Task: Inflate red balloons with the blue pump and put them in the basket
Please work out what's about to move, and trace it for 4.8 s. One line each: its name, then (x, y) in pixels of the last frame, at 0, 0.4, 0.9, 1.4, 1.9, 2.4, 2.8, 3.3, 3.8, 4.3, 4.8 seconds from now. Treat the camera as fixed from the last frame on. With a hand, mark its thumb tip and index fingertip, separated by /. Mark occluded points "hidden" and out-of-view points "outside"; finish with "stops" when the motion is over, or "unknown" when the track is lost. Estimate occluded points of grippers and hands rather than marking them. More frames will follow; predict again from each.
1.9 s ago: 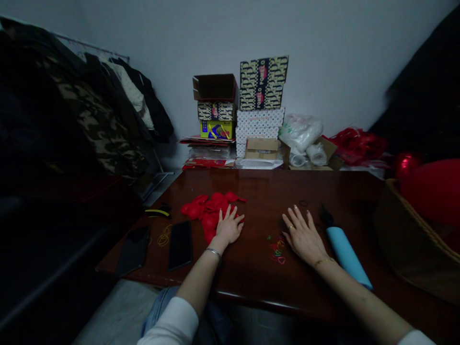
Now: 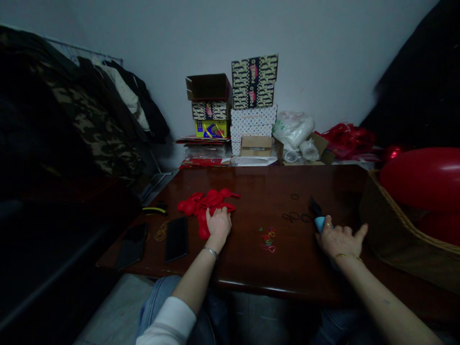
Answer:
blue balloon hand pump: (329, 238) (317, 232) (298, 230) (290, 237) (289, 238) (287, 239) (284, 240) (283, 240) (280, 242) (276, 241) (277, 247)
red balloon: (223, 207) (222, 213) (234, 214) (239, 197) (246, 199) (242, 204) (245, 202) (244, 205) (241, 208) (236, 204) (218, 188)
left hand: (229, 214)/(227, 213) (225, 208)/(228, 209) (241, 205)/(242, 203) (239, 192)/(241, 192) (247, 193)/(249, 194) (250, 199)/(252, 198) (244, 200)/(253, 200) (249, 203)/(256, 204) (245, 200)/(253, 205) (240, 194)/(246, 202) (226, 190)/(231, 196)
right hand: (319, 233)/(329, 219) (309, 229)/(317, 213) (293, 230)/(294, 208) (285, 237)/(280, 214) (285, 238)/(280, 215) (282, 240)/(278, 217) (280, 240)/(277, 218) (279, 240)/(276, 218) (275, 243)/(274, 220) (272, 244)/(273, 221) (274, 251)/(273, 227)

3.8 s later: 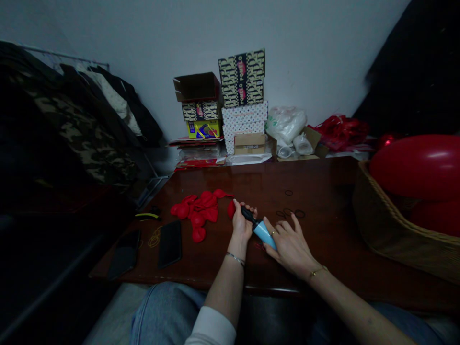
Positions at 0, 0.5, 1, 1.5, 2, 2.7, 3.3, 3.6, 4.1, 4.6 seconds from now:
blue balloon hand pump: (270, 241) (266, 240) (266, 247) (267, 240) (272, 241) (275, 244) (276, 247) (287, 257) (271, 240) (288, 259)
red balloon: (231, 209) (226, 205) (207, 190) (225, 194) (209, 192) (220, 194) (212, 190) (209, 192) (225, 192) (207, 192)
left hand: (235, 200)/(243, 205) (230, 195)/(237, 202) (216, 191)/(222, 197) (236, 197)/(240, 205) (221, 191)/(225, 198) (232, 195)/(237, 203) (225, 190)/(228, 197) (220, 191)/(223, 197) (239, 196)/(242, 205) (221, 193)/(224, 199)
right hand: (266, 242)/(264, 219) (263, 244)/(263, 220) (264, 251)/(263, 227) (262, 242)/(266, 221) (270, 246)/(269, 224) (276, 247)/(271, 227) (283, 254)/(271, 231) (292, 264)/(280, 241) (275, 247)/(267, 227) (294, 266)/(283, 244)

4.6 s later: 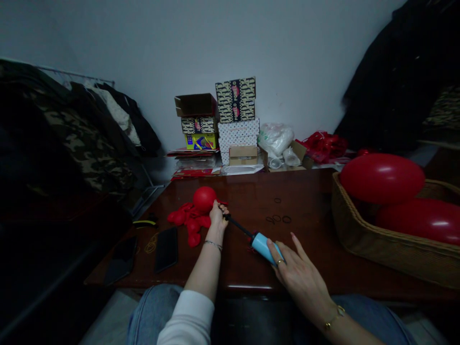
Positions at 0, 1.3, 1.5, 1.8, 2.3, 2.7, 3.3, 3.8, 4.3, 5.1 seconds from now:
blue balloon hand pump: (272, 255) (275, 255) (265, 246) (258, 241) (278, 258) (260, 241) (281, 263) (258, 240) (278, 264) (267, 251)
red balloon: (204, 199) (205, 199) (214, 202) (215, 201) (202, 201) (220, 204) (204, 201) (219, 199) (209, 197) (213, 199)
left hand: (217, 200)/(219, 205) (218, 201)/(221, 206) (226, 205)/(229, 211) (229, 205)/(232, 211) (215, 200)/(218, 206) (232, 206)/(235, 213) (218, 203)/(221, 208) (231, 203)/(233, 210) (221, 199)/(224, 205) (227, 201)/(230, 207)
right hand: (278, 261)/(269, 242) (277, 262)/(270, 241) (268, 253)/(262, 234) (261, 247)/(256, 229) (279, 263)/(272, 243) (261, 247)/(258, 230) (283, 268)/(275, 247) (258, 245)/(256, 228) (280, 269)/(274, 247) (270, 256)/(265, 236)

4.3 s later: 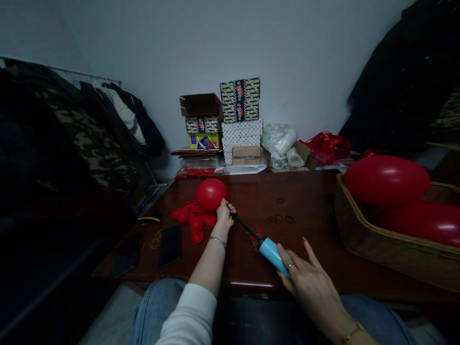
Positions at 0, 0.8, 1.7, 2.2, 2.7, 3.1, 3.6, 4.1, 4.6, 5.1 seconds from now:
blue balloon hand pump: (280, 262) (269, 249) (266, 246) (289, 265) (270, 246) (276, 253) (279, 255) (275, 252) (283, 259) (268, 249)
red balloon: (211, 196) (215, 198) (217, 199) (220, 197) (218, 201) (219, 199) (222, 200) (217, 199) (215, 199) (219, 201)
left hand: (224, 198)/(226, 203) (229, 200)/(232, 205) (231, 202)/(236, 208) (232, 199)/(238, 206) (236, 204)/(240, 210) (235, 203)/(238, 208) (238, 205)/(242, 210) (233, 203)/(237, 208) stops
right hand: (281, 267)/(275, 245) (271, 254)/(267, 234) (268, 250)/(264, 232) (291, 271)/(285, 247) (273, 250)/(268, 232) (278, 258)/(274, 237) (282, 258)/(276, 239) (277, 257)/(272, 238) (286, 265)/(280, 243) (271, 253)/(266, 234)

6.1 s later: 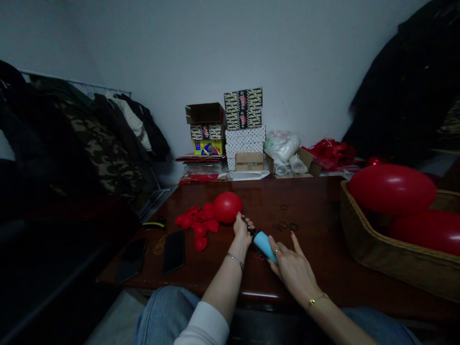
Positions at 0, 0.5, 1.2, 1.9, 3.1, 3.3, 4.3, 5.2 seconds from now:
blue balloon hand pump: (270, 251) (291, 270) (272, 253) (285, 262) (281, 261) (271, 250) (283, 261) (294, 272)
red balloon: (228, 207) (222, 204) (224, 207) (223, 204) (221, 205) (224, 205) (221, 204) (217, 206)
left hand: (239, 212)/(242, 217) (233, 205)/(238, 212) (235, 209)/(241, 215) (237, 208)/(241, 214) (231, 207)/(238, 214) (233, 208)/(241, 215) (231, 207)/(238, 214) (226, 204)/(233, 210)
right hand: (273, 256)/(269, 238) (293, 277)/(287, 253) (274, 258)/(270, 239) (286, 267)/(281, 245) (282, 265)/(277, 244) (273, 256)/(269, 236) (284, 266)/(279, 244) (295, 281)/(291, 254)

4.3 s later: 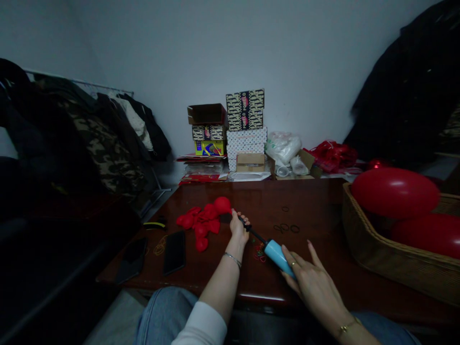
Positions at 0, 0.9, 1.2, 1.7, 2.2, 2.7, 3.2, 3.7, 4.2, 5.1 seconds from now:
blue balloon hand pump: (285, 264) (296, 274) (281, 259) (275, 257) (288, 264) (271, 252) (295, 274) (267, 247) (284, 270) (266, 252)
red balloon: (223, 205) (218, 206) (226, 205) (227, 211) (231, 209) (227, 210) (219, 209) (223, 203) (218, 207) (218, 207)
right hand: (286, 268)/(281, 246) (297, 284)/(293, 256) (283, 264)/(278, 243) (278, 263)/(274, 242) (287, 269)/(284, 246) (273, 259)/(270, 239) (296, 283)/(291, 256) (269, 253)/(266, 234) (286, 277)/(281, 251) (268, 258)/(265, 238)

